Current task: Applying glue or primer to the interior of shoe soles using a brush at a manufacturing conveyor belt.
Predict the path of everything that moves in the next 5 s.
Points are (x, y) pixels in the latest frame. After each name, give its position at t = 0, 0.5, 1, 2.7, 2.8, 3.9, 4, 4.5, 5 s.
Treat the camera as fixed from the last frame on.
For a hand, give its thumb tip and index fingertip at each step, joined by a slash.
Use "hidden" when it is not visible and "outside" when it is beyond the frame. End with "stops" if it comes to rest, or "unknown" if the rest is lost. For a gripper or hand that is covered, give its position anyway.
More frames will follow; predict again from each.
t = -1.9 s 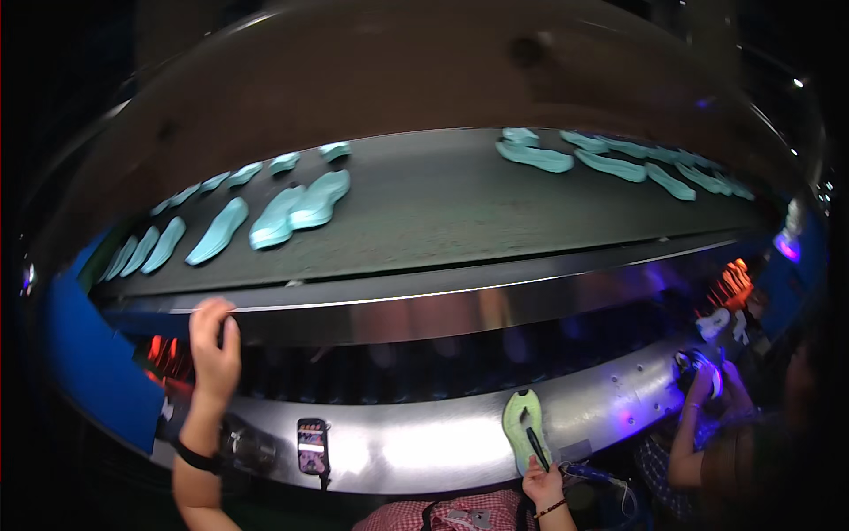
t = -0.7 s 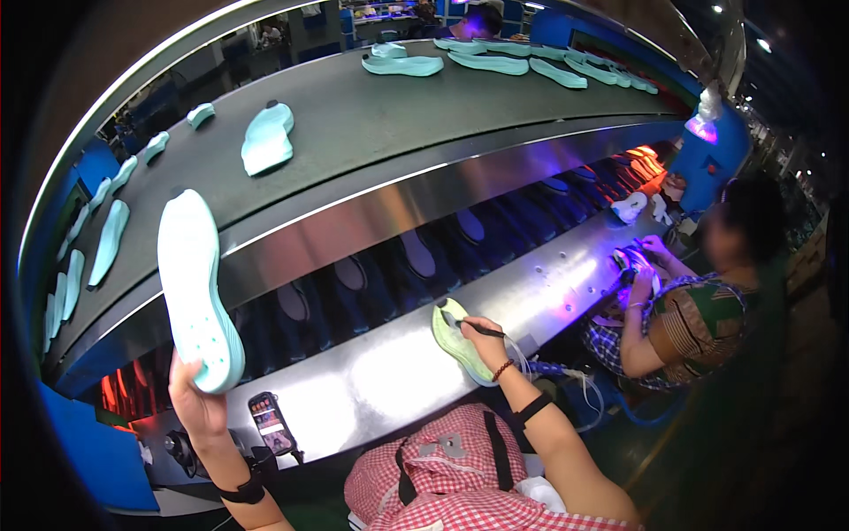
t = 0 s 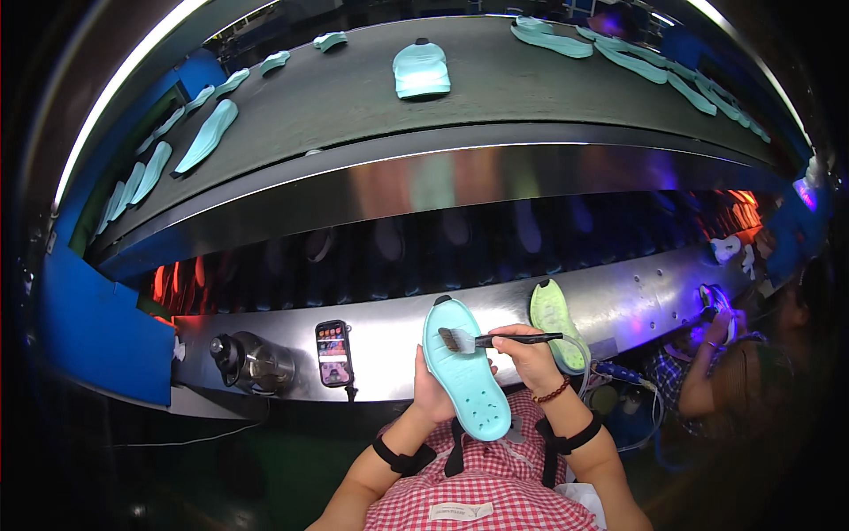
black glue brush: (501, 340) (487, 328) (505, 357) (501, 376) (500, 377) (536, 406) (528, 402) (507, 376) (498, 383)
turquoise shoe sole: (464, 369) (465, 365) (451, 367) (411, 300) (426, 302) (473, 378) (465, 372) (444, 379) (433, 371)
left hand: (415, 346)/(477, 339) (422, 350)/(475, 339) (398, 345)/(459, 334) (356, 345)/(419, 309) (367, 347)/(428, 314) (421, 372)/(454, 374) (407, 373)/(444, 369) (388, 347)/(459, 335) (360, 350)/(435, 324)
right hand: (497, 343)/(491, 333) (473, 334)/(469, 324) (493, 369)/(486, 355) (502, 392)/(490, 377) (497, 394)/(486, 378) (530, 416)/(516, 407) (525, 418)/(515, 409) (493, 385)/(487, 368) (483, 401)/(478, 385)

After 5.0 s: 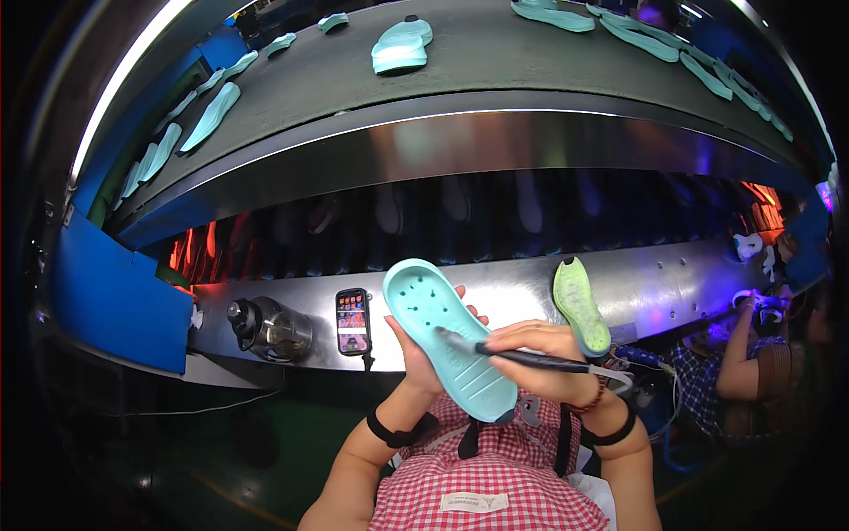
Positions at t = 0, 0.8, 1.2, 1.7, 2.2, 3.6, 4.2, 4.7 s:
black glue brush: (515, 356) (524, 375) (514, 384) (514, 373) (526, 407) (515, 374) (523, 341) (490, 335)
turquoise shoe sole: (450, 340) (416, 312) (432, 284) (455, 274) (492, 343) (481, 320) (465, 313) (464, 306)
left hand: (378, 315)/(455, 292) (359, 294)/(420, 264) (390, 312)/(443, 284) (396, 302)/(447, 282) (465, 335)/(493, 332) (434, 323)/(471, 319) (429, 319)/(463, 313) (453, 309)/(473, 297)
right hand: (498, 373)/(495, 357) (520, 390)/(512, 375) (498, 385)/(492, 369) (499, 395)/(491, 378) (524, 412)/(501, 405) (504, 379)/(494, 368) (514, 344)/(510, 335) (486, 342)/(488, 315)

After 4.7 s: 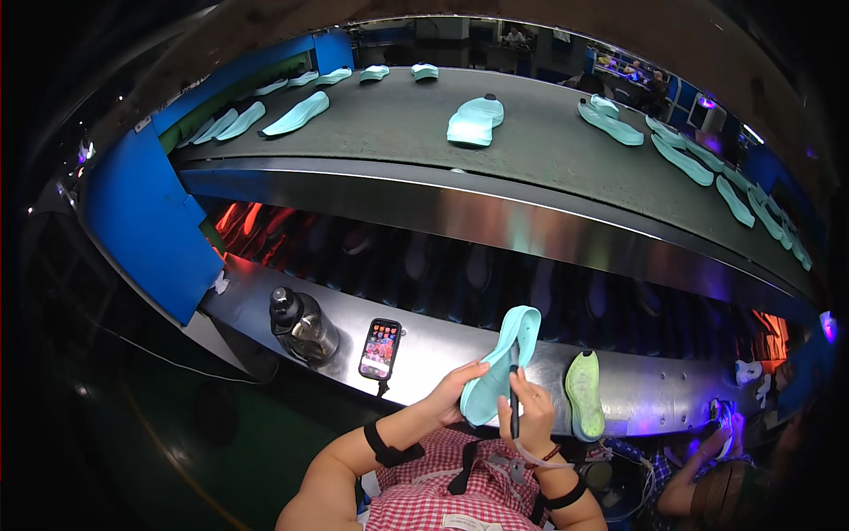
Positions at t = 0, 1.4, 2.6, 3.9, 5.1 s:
black glue brush: (513, 396) (591, 398) (520, 397) (546, 440) (574, 448)
turquoise shoe sole: (501, 365) (340, 115) stops
turquoise shoe sole: (475, 121) (450, 292) (494, 379) (465, 351) (528, 409)
left hand: (489, 366)/(505, 361) (409, 327)/(455, 311) (462, 360)/(503, 357) (396, 337)/(480, 325) (499, 384)/(518, 398)
right hand: (508, 401)/(517, 378) (590, 402)/(592, 390) (508, 394)/(510, 382) (531, 451)/(526, 439) (571, 460)/(560, 449)

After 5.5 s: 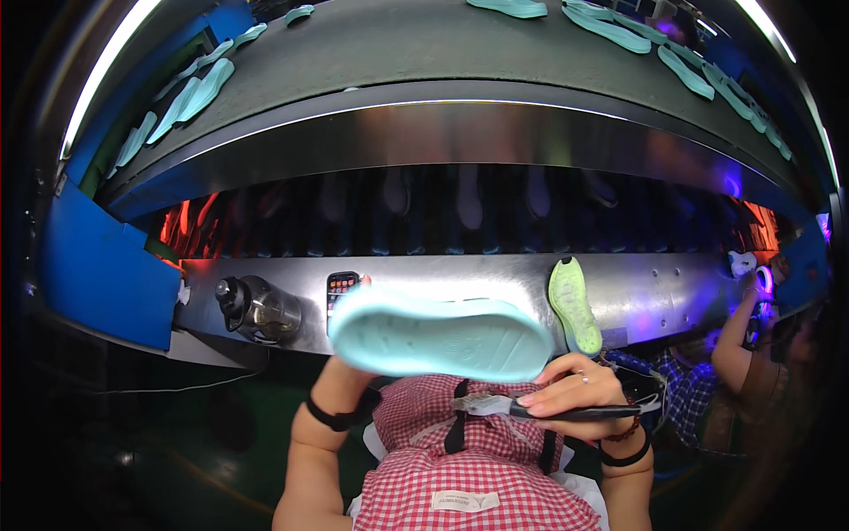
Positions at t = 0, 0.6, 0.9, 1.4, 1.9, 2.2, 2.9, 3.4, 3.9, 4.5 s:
black glue brush: (550, 412) (519, 400) (524, 400) (521, 346) (524, 352) (515, 389) (542, 372) (539, 362) (557, 343) (564, 339)
turquoise shoe sole: (440, 337) (429, 316) (423, 306) (430, 265) (441, 250) (458, 251) (496, 336) (485, 317) (479, 304) (255, 58)
left hand: (350, 290)/(413, 291) (370, 295)/(433, 279) (353, 296)/(426, 262) (383, 304)/(453, 269) (389, 288)/(447, 262) (397, 279)/(456, 264) (470, 323)/(489, 330) (454, 312)/(477, 315) (445, 311)/(473, 305) (238, 99)/(247, 89)
right hand: (540, 420)/(536, 412) (502, 406)/(495, 395) (497, 406)/(490, 392) (519, 361)/(511, 342) (507, 372)/(499, 353) (498, 404)/(487, 391) (552, 375)/(523, 374) (535, 376)/(518, 359) (536, 344)/(531, 323) (561, 340)/(555, 328)

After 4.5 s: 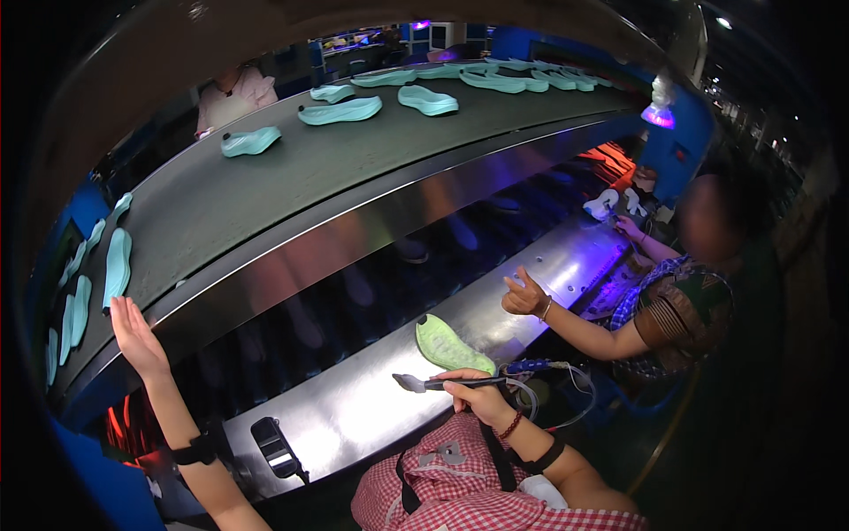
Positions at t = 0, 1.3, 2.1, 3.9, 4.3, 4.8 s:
black glue brush: (451, 384) (473, 361) hidden (429, 391) (424, 389) (408, 361)
turquoise shoe sole: (251, 141) (251, 141) (251, 141) (379, 408) stops
left hand: (112, 311)/(114, 297) (200, 229)/(192, 221) (269, 147)/(251, 147) (363, 423)/(396, 395) (335, 397)/(388, 374) (335, 391)/(386, 366)
right hand: (448, 386)/(438, 379) (471, 366)/(463, 360) (456, 371)/(448, 372) (429, 395)/(418, 384) (423, 396)/(412, 387) (404, 365)/(397, 358)

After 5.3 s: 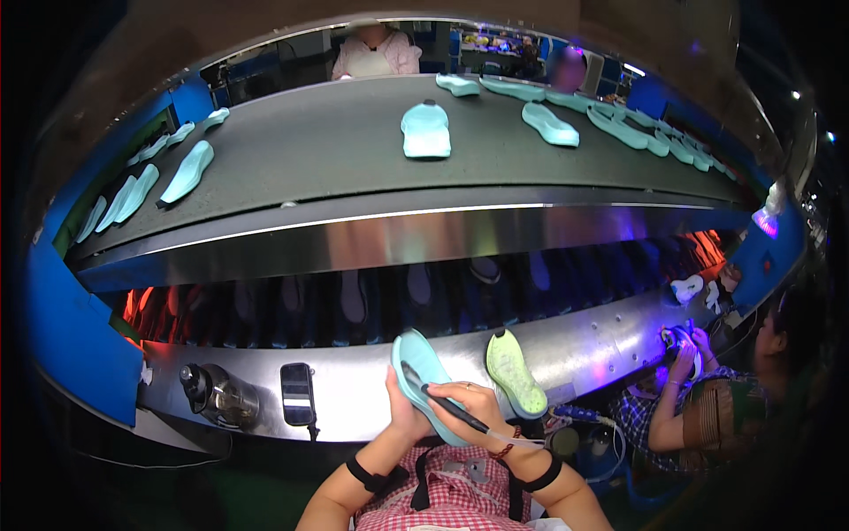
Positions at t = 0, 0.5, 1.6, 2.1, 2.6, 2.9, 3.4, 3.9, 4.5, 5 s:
black glue brush: (448, 405) (463, 404) (476, 389) (458, 393) (475, 383) (477, 393) (475, 423) (472, 420) (488, 454) (495, 444)
turquoise shoe sole: (430, 386) (435, 400) (434, 401) (429, 392) (432, 385) (424, 390) (412, 391) (402, 379) (377, 385) (371, 382)
left hand: (384, 366)/(429, 357) (380, 365)/(429, 353) (372, 365)/(426, 352) (368, 365)/(422, 352) (374, 349)/(429, 340) (366, 357)/(428, 345) (350, 367)/(418, 351) (339, 367)/(412, 343) (307, 375)/(382, 343) (319, 371)/(392, 332)
right hand: (439, 407)/(436, 393) (441, 413)/(434, 399) (465, 402)/(455, 389) (451, 401)/(443, 386) (461, 393)/(452, 382) (460, 407)/(452, 393) (461, 434)/(449, 421) (472, 430)/(461, 418) (477, 453)/(467, 441) (488, 454)/(480, 442)

